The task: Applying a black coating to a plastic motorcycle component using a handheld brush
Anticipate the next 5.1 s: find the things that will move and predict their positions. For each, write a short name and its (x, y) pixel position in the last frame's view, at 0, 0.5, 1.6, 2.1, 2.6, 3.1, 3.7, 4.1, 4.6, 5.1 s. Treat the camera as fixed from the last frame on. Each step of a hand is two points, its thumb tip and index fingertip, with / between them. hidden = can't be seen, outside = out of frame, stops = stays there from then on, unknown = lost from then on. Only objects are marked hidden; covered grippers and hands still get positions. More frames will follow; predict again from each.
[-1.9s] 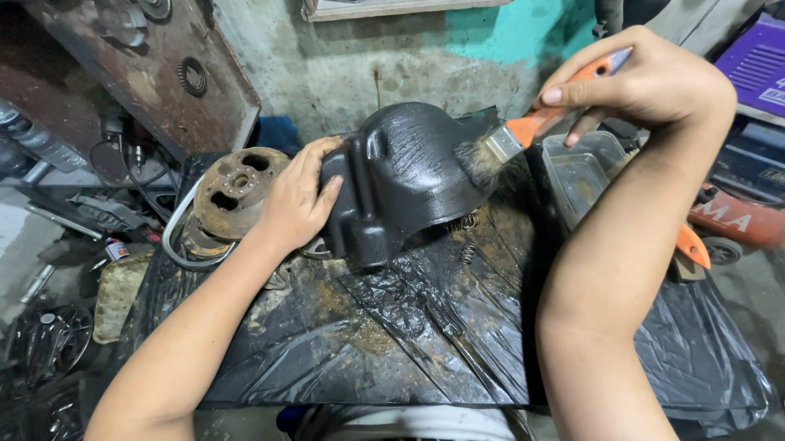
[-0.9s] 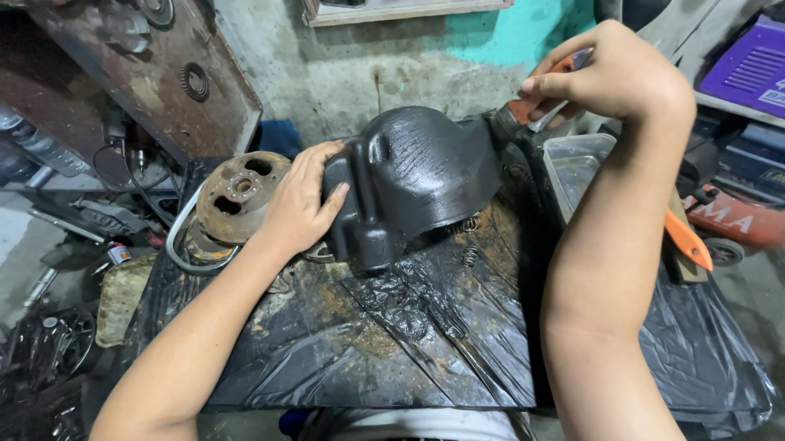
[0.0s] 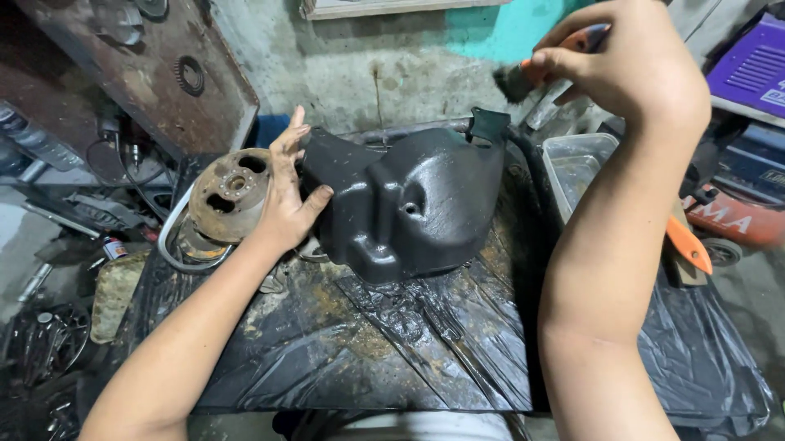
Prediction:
black plastic motorcycle cover: (404, 200) (413, 207) (408, 209) (408, 214) (404, 237) (413, 252) (410, 248) (407, 212) stops
orange paintbrush with blue-tipped handle and blackened bristles: (552, 61) (516, 91) (508, 90) (429, 130) (357, 190) (347, 212) (370, 208) (377, 144) (345, 131) (397, 152)
left hand: (329, 186)/(308, 130) (351, 241)/(319, 145) (348, 241)/(347, 164) (357, 239)/(349, 164) (353, 254)/(344, 164) (352, 259)/(346, 166) (319, 188)/(328, 147) (333, 196)/(335, 151) (343, 201)/(298, 129) (351, 217)/(331, 142)
right hand: (534, 60)/(537, 67) (494, 98)/(499, 97) (474, 67)/(499, 125) (387, 107)/(410, 167) (321, 219)/(345, 216) (337, 240)/(352, 231) (366, 243)/(375, 233) (335, 159)/(365, 154) (336, 151)/(331, 136) (384, 159)/(373, 165)

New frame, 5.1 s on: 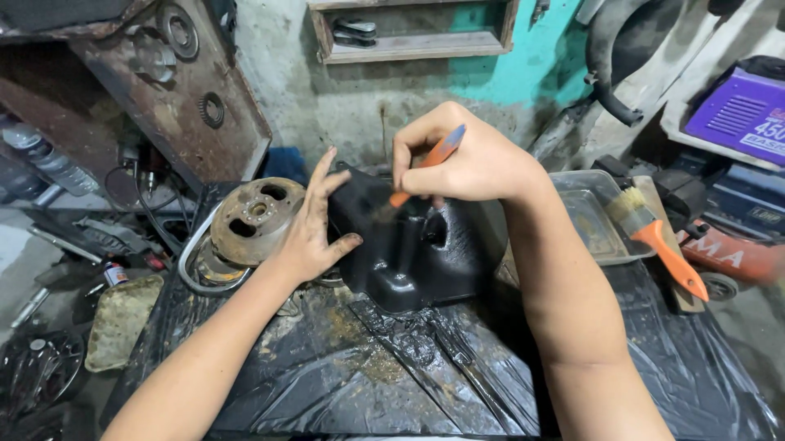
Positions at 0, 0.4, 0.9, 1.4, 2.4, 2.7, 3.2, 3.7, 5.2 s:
black plastic motorcycle cover: (415, 233) (418, 228) (418, 239) (419, 234) (422, 233) (422, 233) (416, 234) (422, 282) (422, 233)
orange paintbrush with blue-tipped handle and blackened bristles: (417, 179) (443, 119) (363, 181) (402, 196) (458, 157) (463, 142) (436, 213) (386, 242) (464, 137)
left hand: (367, 239)/(350, 171) (335, 227)/(361, 184) (287, 174)/(319, 153) (330, 206)/(326, 157) (364, 236)/(341, 160) (364, 237)/(340, 161) (365, 237)/(341, 161) (359, 237)/(335, 157) (364, 239)/(331, 162)
right hand: (405, 185)/(396, 190) (426, 100)/(441, 124) (350, 191)/(350, 182) (392, 197)/(374, 198) (416, 135)/(450, 167) (428, 104)/(468, 147) (393, 219)/(427, 228) (362, 263)/(374, 272) (427, 104)/(440, 149)

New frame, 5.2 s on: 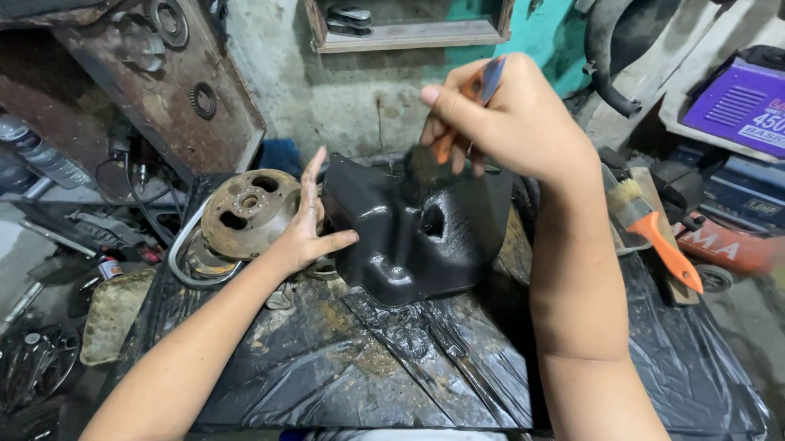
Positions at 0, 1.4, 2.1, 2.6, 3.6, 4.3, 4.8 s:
black plastic motorcycle cover: (416, 225) (414, 227) (413, 227) (414, 224) (412, 221) (399, 211) (412, 209)
orange paintbrush with blue-tipped handle and blackened bristles: (456, 126) (456, 192) (475, 201) (520, 141) (525, 157) (457, 185) (538, 135)
left hand: (357, 232)/(322, 153) (355, 229)/(320, 155) (357, 238)/(310, 166) (358, 236)/(314, 159) (362, 233)/(316, 163) (354, 207)/(339, 164) (354, 208)/(340, 165)
right hand: (418, 92)/(432, 138) (408, 195)/(436, 217) (428, 203)/(459, 220) (519, 136)/(522, 170) (507, 167)/(507, 189) (426, 212)/(435, 227) (515, 147)/(501, 151)

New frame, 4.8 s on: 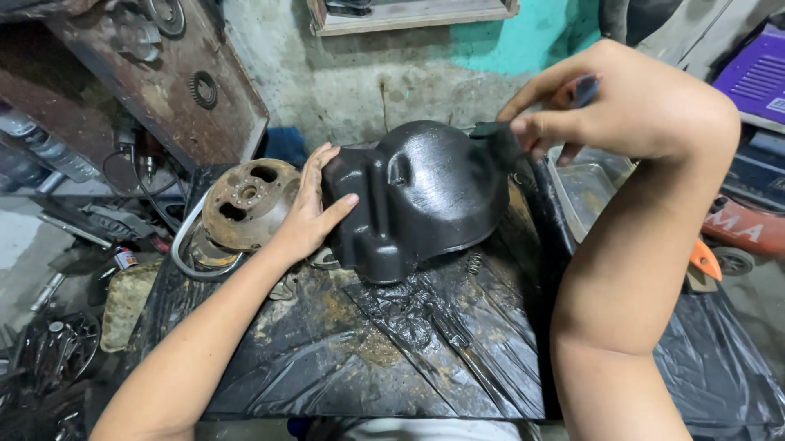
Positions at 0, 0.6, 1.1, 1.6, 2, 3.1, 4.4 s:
black plastic motorcycle cover: (415, 197) (412, 198) (395, 196) (409, 200) (413, 198) (410, 199) (414, 174)
orange paintbrush with blue-tipped handle and blackened bristles: (546, 116) (532, 139) (451, 213) (466, 167) (539, 108) (471, 162) (358, 242)
left hand: (353, 198)/(339, 153) (351, 195)/(325, 150) (352, 195)/(336, 154) (353, 198)/(336, 157) (353, 196)/(338, 157) (364, 214)/(336, 154) (339, 199)/(341, 151)
right hand: (520, 130)/(506, 134) (529, 135)/(508, 164) (444, 230)/(452, 243) (445, 173)/(438, 204) (519, 111)/(515, 134) (471, 184)/(486, 198) (337, 277)/(360, 277)

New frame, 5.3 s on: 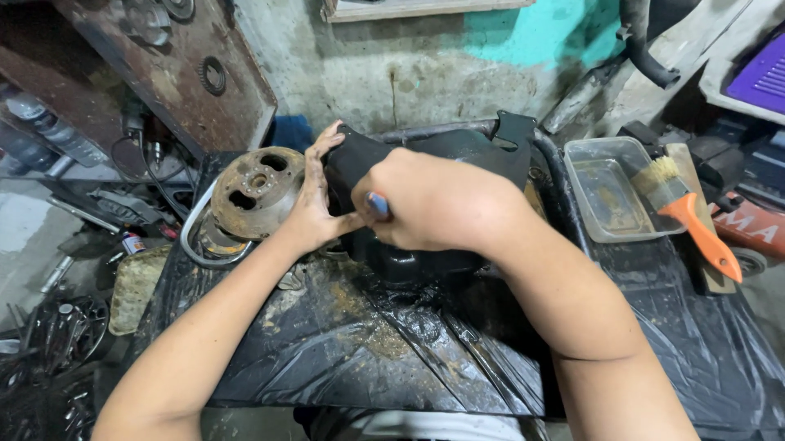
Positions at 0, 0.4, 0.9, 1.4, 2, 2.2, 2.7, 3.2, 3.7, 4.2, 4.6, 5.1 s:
black plastic motorcycle cover: (424, 202) (425, 202) (432, 169) (432, 188) (414, 239) (426, 206) stops
orange paintbrush with blue-tipped handle and blackened bristles: (379, 208) (466, 114) (381, 231) (337, 248) (385, 172) (467, 114) (527, 104) (494, 133) (490, 158) (494, 123) (484, 128) (572, 83)
left hand: (373, 219)/(342, 138) (372, 214)/(341, 140) (307, 176)/(342, 141) (327, 177)/(344, 146) (314, 166)/(342, 145) (335, 173)/(350, 147) (345, 179)/(348, 148) (346, 180)/(350, 147) (352, 183)/(350, 145) (351, 184)/(342, 133) (360, 202)/(354, 142) (365, 211)/(363, 154)
right hand: (374, 230)/(373, 227) (440, 123)/(446, 115) (374, 257)/(378, 253) (338, 270)/(336, 259) (376, 182)/(366, 183) (436, 137)/(445, 128) (531, 129)/(504, 131) (484, 149)/(467, 162) (480, 172)/(470, 190) (481, 132)/(482, 164) (438, 143)/(465, 162) (548, 82)/(554, 101)

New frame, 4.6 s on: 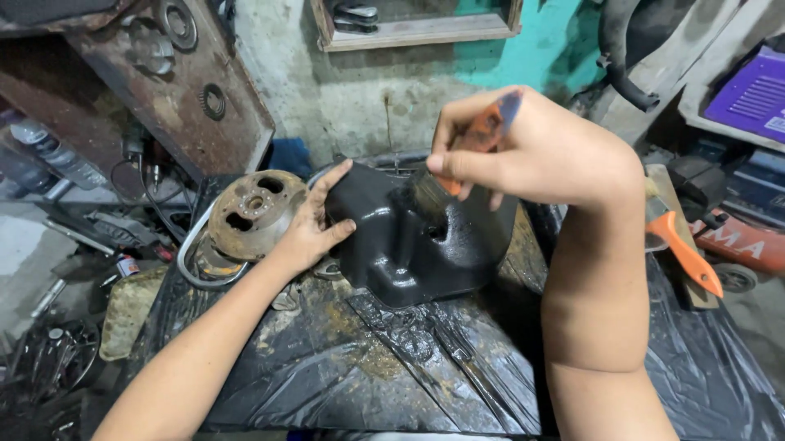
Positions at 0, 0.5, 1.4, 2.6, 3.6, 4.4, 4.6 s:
black plastic motorcycle cover: (420, 229) (419, 228) (423, 227) (422, 225) (414, 207) (415, 191) (412, 193)
orange paintbrush with blue-tipped handle and blackened bristles: (466, 153) (548, 111) (525, 135) (509, 100) (481, 168) (536, 116) (518, 138)
left hand: (354, 222)/(348, 165) (359, 231)/(357, 176) (370, 242)/(356, 173) (368, 251)/(352, 178) (355, 204)/(349, 171) stops
right hand: (424, 167)/(449, 184) (527, 110)/(533, 127) (499, 129)/(530, 173) (499, 77)/(504, 130) (457, 188)/(456, 194) (511, 105)/(526, 134) (485, 142)/(499, 168)

